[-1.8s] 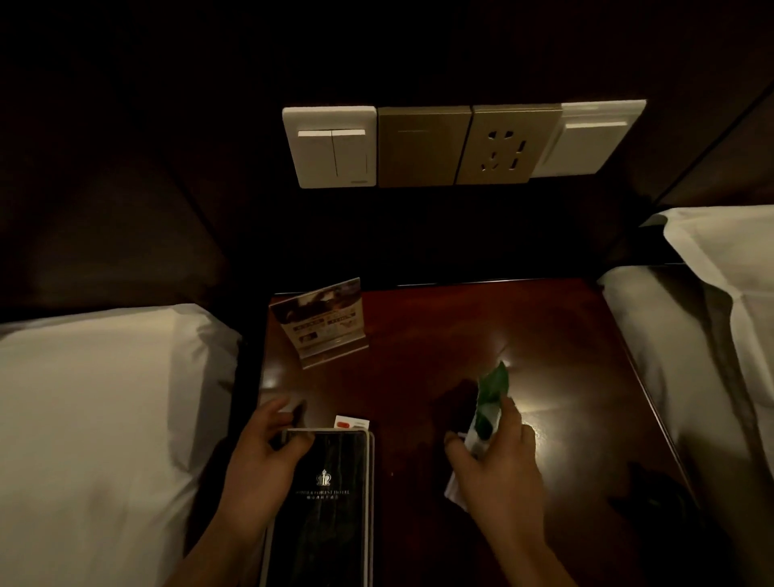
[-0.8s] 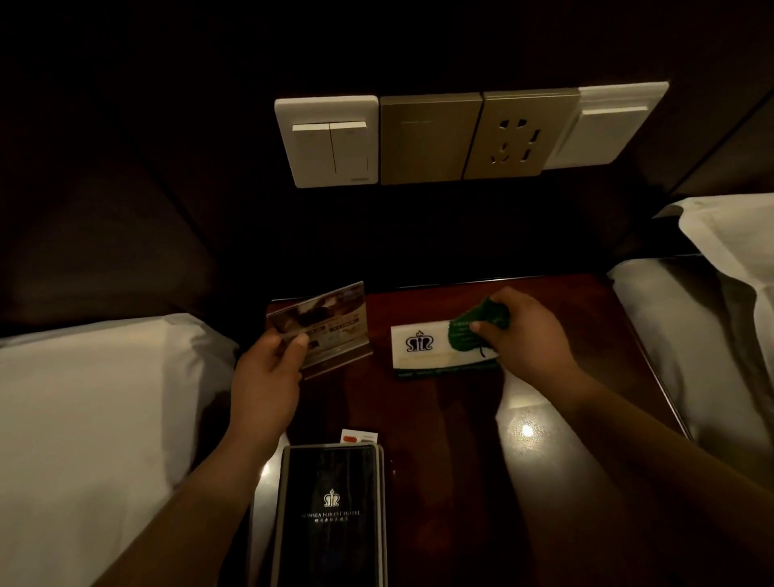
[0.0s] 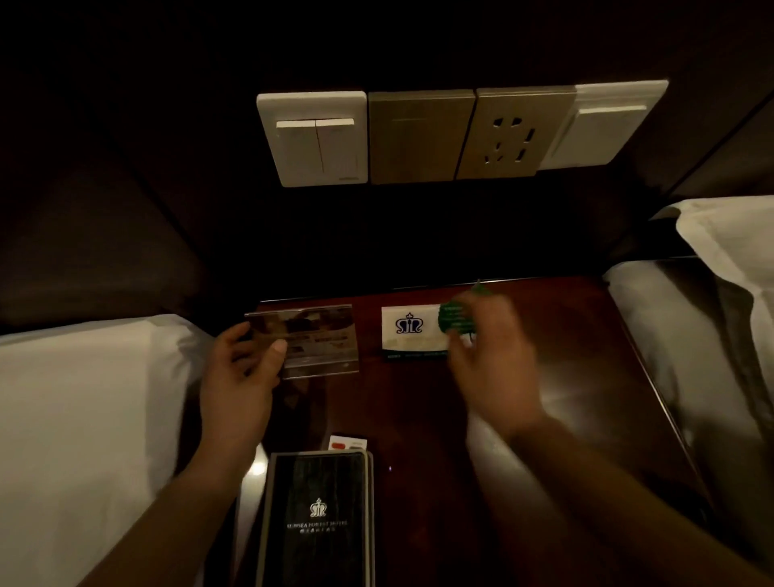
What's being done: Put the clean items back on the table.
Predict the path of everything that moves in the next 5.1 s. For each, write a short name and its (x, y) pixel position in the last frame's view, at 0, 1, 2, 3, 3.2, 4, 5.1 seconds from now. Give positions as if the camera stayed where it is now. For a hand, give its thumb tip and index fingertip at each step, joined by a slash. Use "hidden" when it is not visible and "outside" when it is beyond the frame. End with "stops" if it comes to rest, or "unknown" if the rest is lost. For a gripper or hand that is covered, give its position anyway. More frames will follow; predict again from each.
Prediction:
acrylic advertising sign stand: (307, 341) (280, 346) (294, 335) (292, 335) (292, 334) (295, 332) (294, 342)
white tent card with green leaf: (433, 328) (447, 325) (447, 325) (435, 328) (424, 329) (420, 315) (422, 317)
black hotel folder case: (318, 528) (318, 528) (318, 528) (318, 528) (318, 528) (318, 528) (345, 572)
left hand: (276, 343)/(258, 320) (272, 354)/(282, 337) (265, 351)/(276, 347) (260, 374)/(257, 344) (265, 368)/(257, 341) (268, 352)/(268, 344) outside/(306, 557)
right hand: (450, 334)/(456, 298) (367, 352)/(371, 306) (327, 335)/(326, 329) (472, 336)/(486, 313) (460, 325)/(473, 309) (455, 321)/(469, 305) (383, 553)/(375, 560)

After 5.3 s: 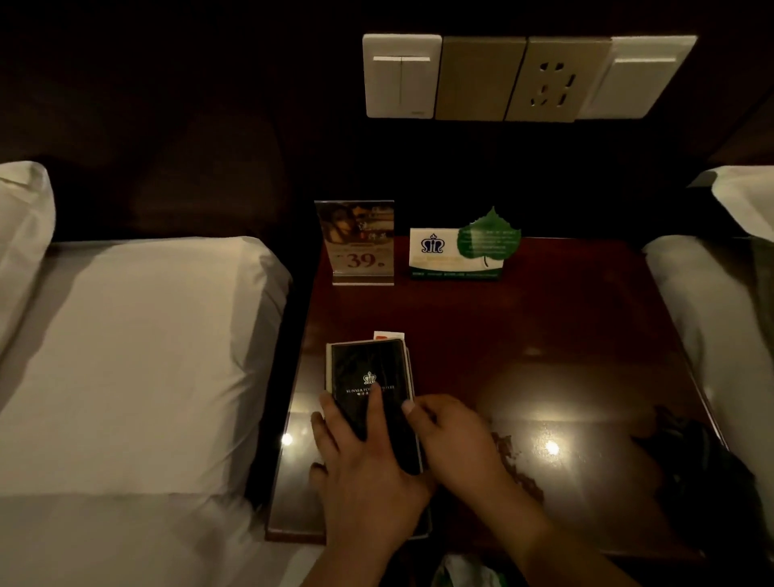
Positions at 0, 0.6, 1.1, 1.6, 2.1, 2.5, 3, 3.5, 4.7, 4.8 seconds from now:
black hotel folder case: (375, 426) (349, 434) (349, 441) (355, 437) (361, 436) (364, 436) (377, 426) (380, 428) (361, 409) (359, 410)
white remote control: (388, 336) (388, 336) (388, 336) (379, 414) (396, 405) (402, 417) (381, 335) (381, 335) (364, 319) (363, 320)
left hand: (438, 461)/(368, 382) (375, 471)/(338, 372) (349, 475)/(327, 390) (363, 468)/(329, 383) (379, 470)/(339, 387) (405, 476)/(358, 388) (434, 463)/(395, 396) (387, 442)/(361, 400) (351, 435)/(348, 382) (347, 434)/(345, 382)
right hand: (407, 399)/(406, 414) (391, 335)/(397, 314) (400, 427)/(402, 437) (350, 371)/(326, 327) (372, 346)/(358, 331) (389, 344)/(378, 311) (429, 399)/(409, 404) (412, 412)/(410, 411) (393, 402)/(391, 409) (390, 405)/(389, 409)

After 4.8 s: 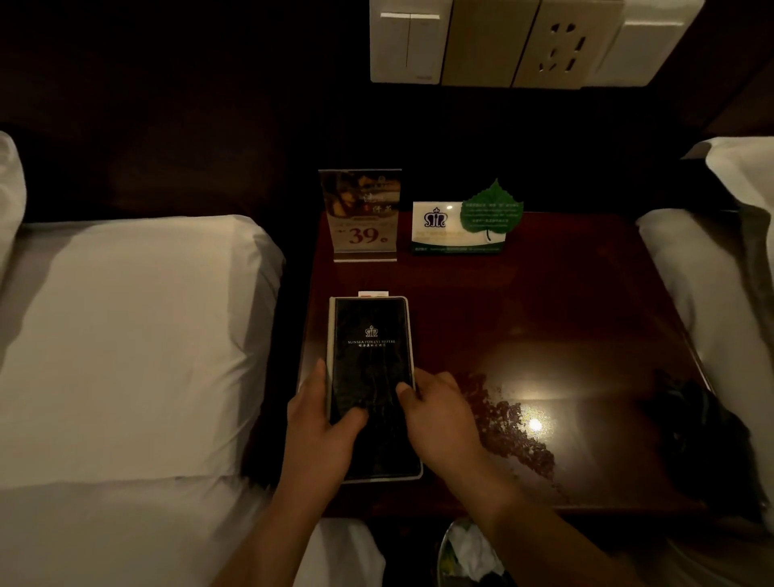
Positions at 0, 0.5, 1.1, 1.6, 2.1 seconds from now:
left hand: (365, 405)/(362, 353) (322, 395)/(331, 358) (315, 394)/(327, 363) (418, 416)/(379, 355) (422, 422)/(378, 356)
right hand: (403, 377)/(400, 382) (402, 382)/(399, 393) (426, 394)/(426, 376) (675, 465)/(679, 426) (671, 460)/(667, 424)

